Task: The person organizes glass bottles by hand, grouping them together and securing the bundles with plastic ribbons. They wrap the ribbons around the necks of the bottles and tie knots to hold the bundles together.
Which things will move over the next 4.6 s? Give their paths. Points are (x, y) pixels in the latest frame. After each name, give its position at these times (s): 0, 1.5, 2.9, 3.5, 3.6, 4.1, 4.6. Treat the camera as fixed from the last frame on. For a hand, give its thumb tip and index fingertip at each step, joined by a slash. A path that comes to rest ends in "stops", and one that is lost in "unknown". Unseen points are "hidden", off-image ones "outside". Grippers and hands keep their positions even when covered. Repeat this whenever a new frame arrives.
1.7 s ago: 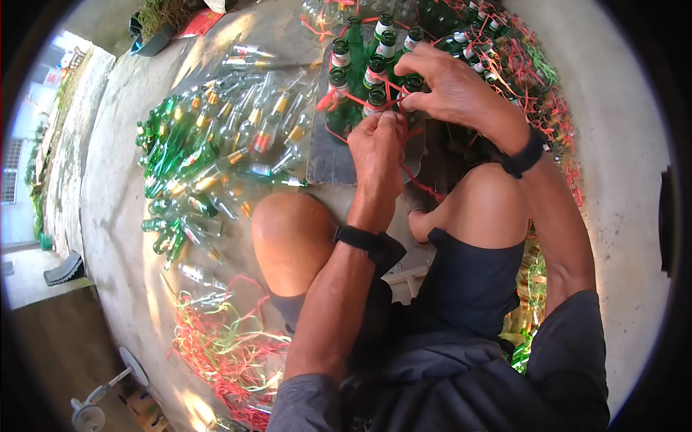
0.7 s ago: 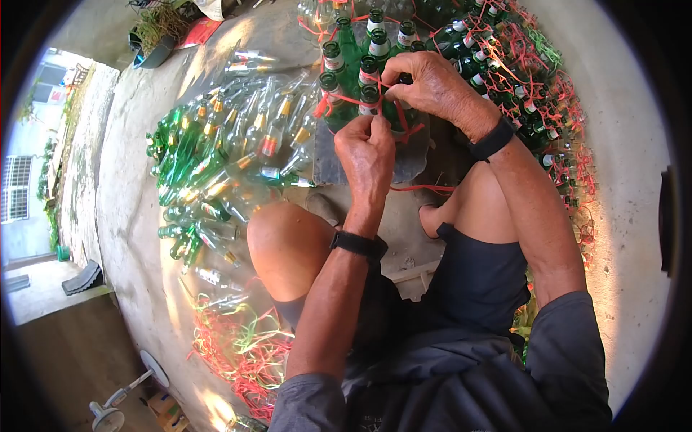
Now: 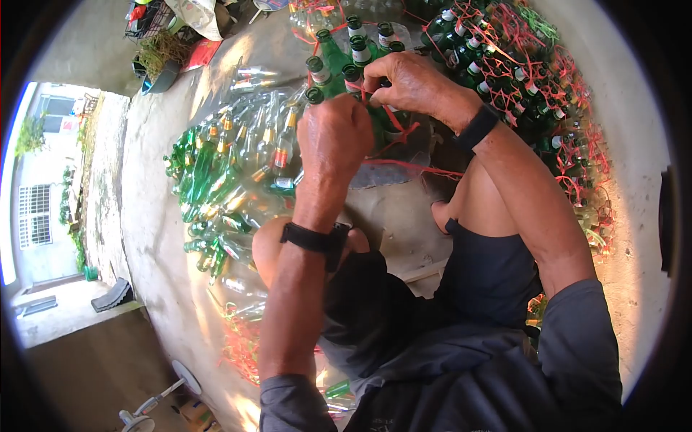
red plastic ribbon: (370, 99) (362, 97) (357, 108) (347, 110) (346, 110) (342, 107) (342, 105)
left hand: (357, 106)/(353, 112) (334, 105)/(333, 109) (339, 118)/(344, 119) (340, 114)/(343, 114) (338, 111)/(343, 113) (339, 110)/(343, 113) (339, 105)/(343, 113)
right hand: (374, 99)/(374, 88) (371, 97)/(372, 92) (376, 98)/(376, 90) (365, 82)/(354, 80) (359, 84)/(345, 86) (365, 91)/(341, 108) (362, 92)/(355, 95)

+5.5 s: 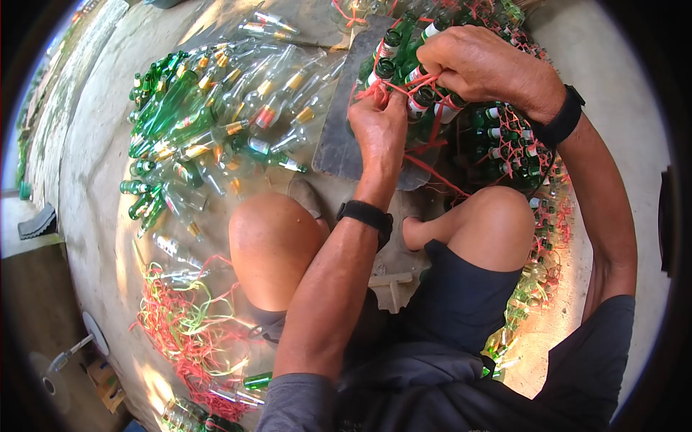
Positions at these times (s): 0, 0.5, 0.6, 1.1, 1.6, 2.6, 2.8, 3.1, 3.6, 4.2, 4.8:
left hand: (398, 90)/(402, 100) (403, 89)/(409, 96) (404, 90)/(409, 97) (401, 92)/(410, 96) (402, 94)/(412, 94) (392, 95)/(394, 94) (395, 95)/(395, 95) (390, 92)/(383, 99) (384, 89)/(376, 96) (380, 80)/(368, 80) (394, 56)/(385, 56)
right hand: (442, 71)/(449, 66) (446, 70)/(458, 68) (447, 68)/(457, 65) (444, 57)/(450, 54) (435, 52)/(448, 60) (433, 64)/(439, 64) (414, 101)/(430, 90) (408, 101)/(423, 89) (413, 101)/(422, 87) (413, 103)/(425, 91) (418, 103)/(418, 93)

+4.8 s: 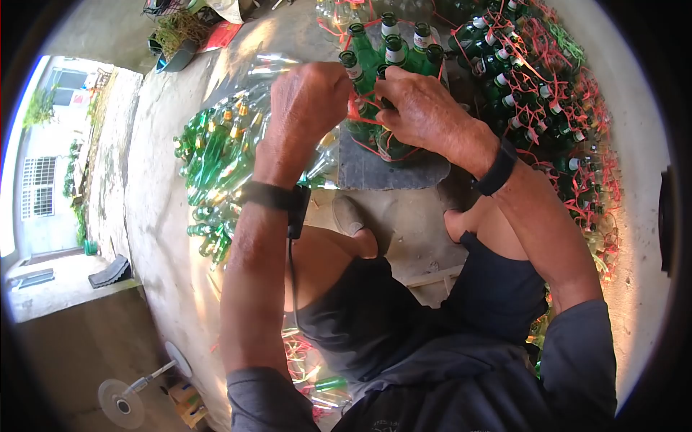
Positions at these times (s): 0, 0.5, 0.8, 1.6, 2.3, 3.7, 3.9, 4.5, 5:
red plastic ribbon: (365, 102) (365, 101) (365, 104) (368, 103) (385, 116) (396, 108) (405, 107) stops
left hand: (344, 79)/(340, 81) (346, 77)/(345, 75) (348, 76)/(344, 75) (342, 94)/(346, 98) (362, 112)/(363, 108) (396, 119)/(401, 113) (405, 117)/(412, 109) stops
right hand: (386, 110)/(384, 100) (384, 112)/(386, 103) (384, 112)/(388, 104) (393, 111)/(393, 98) (417, 105)/(413, 92) (431, 94)/(436, 76) (436, 84)/(439, 67) (445, 83)/(440, 66) (454, 81)/(456, 71)

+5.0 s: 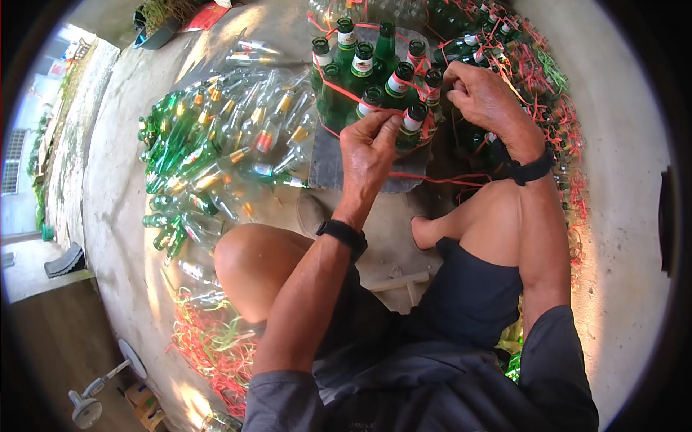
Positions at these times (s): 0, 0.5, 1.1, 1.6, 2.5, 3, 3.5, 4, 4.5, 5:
red plastic ribbon: (400, 111) (394, 112) (387, 112) (381, 108) (400, 102) (402, 102) (404, 101) (401, 104) (400, 106) (383, 111)
left hand: (399, 118)/(402, 113) (394, 115)/(391, 114) (381, 113)/(379, 118) (384, 113)/(380, 120) (392, 109)/(394, 122) (391, 108)/(396, 114) (391, 107)/(396, 111) (389, 107)/(396, 112) (385, 113)/(392, 120) (373, 119)/(377, 127)
right hand: (450, 91)/(453, 81) (427, 92)/(405, 94) (436, 108)/(395, 113) (421, 116)/(405, 106) (425, 64)/(429, 58) (417, 57)/(419, 53) (407, 51)/(408, 49) (403, 57)/(405, 60) (403, 65)/(409, 72) (393, 102)/(405, 96)

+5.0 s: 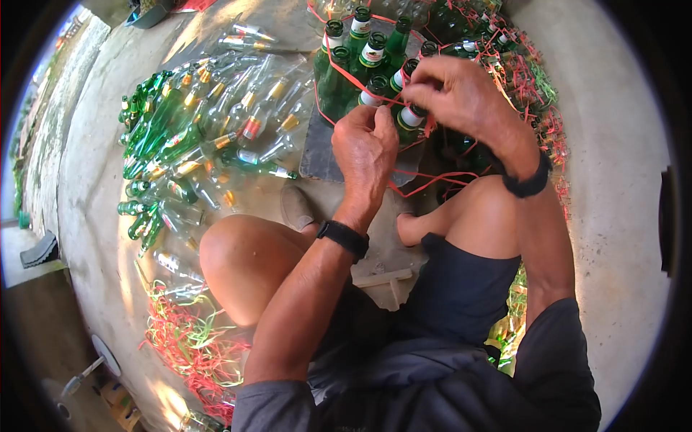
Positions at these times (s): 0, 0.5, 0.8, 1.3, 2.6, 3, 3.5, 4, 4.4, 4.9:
red plastic ribbon: (396, 102) (390, 99) (391, 97) (390, 95) (396, 88) (391, 88) (391, 90) (391, 90) (379, 92) (372, 93)
left hand: (384, 109)/(385, 118) (373, 106)/(370, 117) (370, 109)/(367, 116) (368, 104)/(363, 114) (391, 63)/(385, 69) (373, 62)/(367, 61) (359, 71)/(353, 73) (365, 81)/(358, 85) (361, 85)/(354, 87) (357, 91)/(353, 94)

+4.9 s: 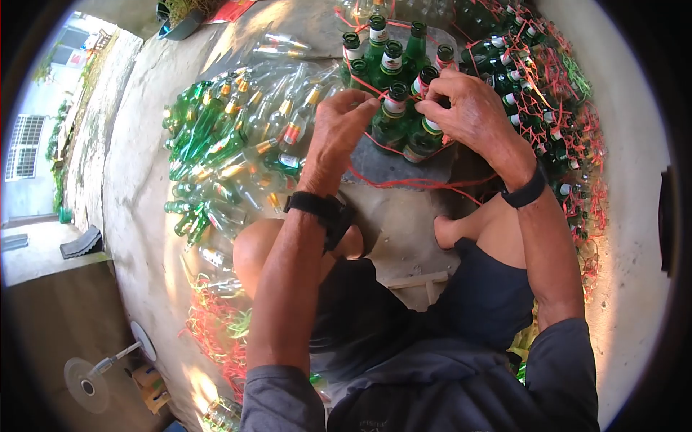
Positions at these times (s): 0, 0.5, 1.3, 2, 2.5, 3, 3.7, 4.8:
red plastic ribbon: (391, 102) (396, 98) (385, 90) (387, 89) (390, 85) (390, 82) stops
left hand: (376, 100)/(375, 102) (378, 93)/(376, 101) (377, 88)/(373, 99) (376, 81)/(374, 98) (373, 82)/(377, 95) (372, 86)/(376, 92) (375, 84)/(384, 94) (380, 86)/(391, 90)
right hand: (426, 105)/(441, 108) (431, 92)/(435, 89) (416, 82)/(383, 87) (403, 69)/(409, 67) (410, 51)/(420, 43) (408, 46)/(413, 37) (410, 35)/(418, 30) (387, 28)/(398, 39)

